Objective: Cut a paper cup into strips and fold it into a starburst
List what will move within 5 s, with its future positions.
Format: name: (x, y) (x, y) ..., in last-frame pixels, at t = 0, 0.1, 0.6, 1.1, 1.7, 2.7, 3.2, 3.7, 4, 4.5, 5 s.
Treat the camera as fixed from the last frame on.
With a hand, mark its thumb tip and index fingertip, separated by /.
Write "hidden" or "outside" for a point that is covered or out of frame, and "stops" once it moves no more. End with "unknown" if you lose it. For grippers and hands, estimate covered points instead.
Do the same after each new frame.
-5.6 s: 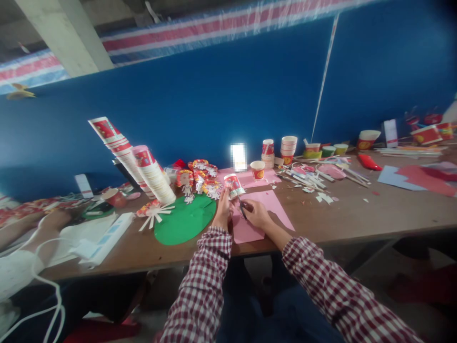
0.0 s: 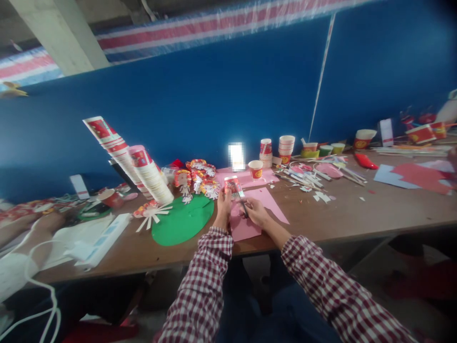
dark-handled scissors: (243, 201) (242, 202) (252, 201) (264, 190) (268, 190) stops
right hand: (237, 206)/(237, 204) (237, 207)/(237, 205) (246, 196)/(246, 196) (265, 194)/(265, 186) (269, 195)/(269, 188) stops

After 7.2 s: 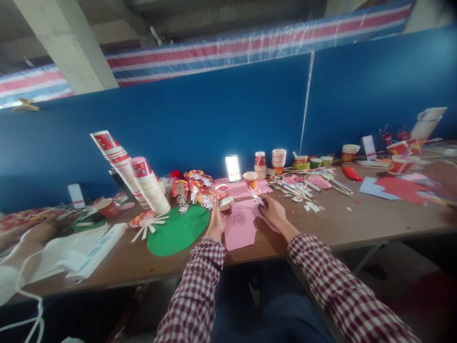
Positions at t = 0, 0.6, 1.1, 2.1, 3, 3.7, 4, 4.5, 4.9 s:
red and white paper cup: (224, 196) (224, 196) (226, 196) (232, 199) stops
dark-handled scissors: (262, 201) (262, 202) (257, 200) (251, 199) stops
left hand: (218, 198)/(225, 198) (216, 198)/(225, 199) (220, 199)/(226, 199) (229, 202)/(228, 201) (231, 203)/(231, 201) (227, 200)/(232, 201) (225, 198)/(232, 198) stops
right hand: (262, 206)/(262, 199) (262, 206)/(262, 199) (257, 204)/(257, 194) (244, 202)/(245, 196) stops

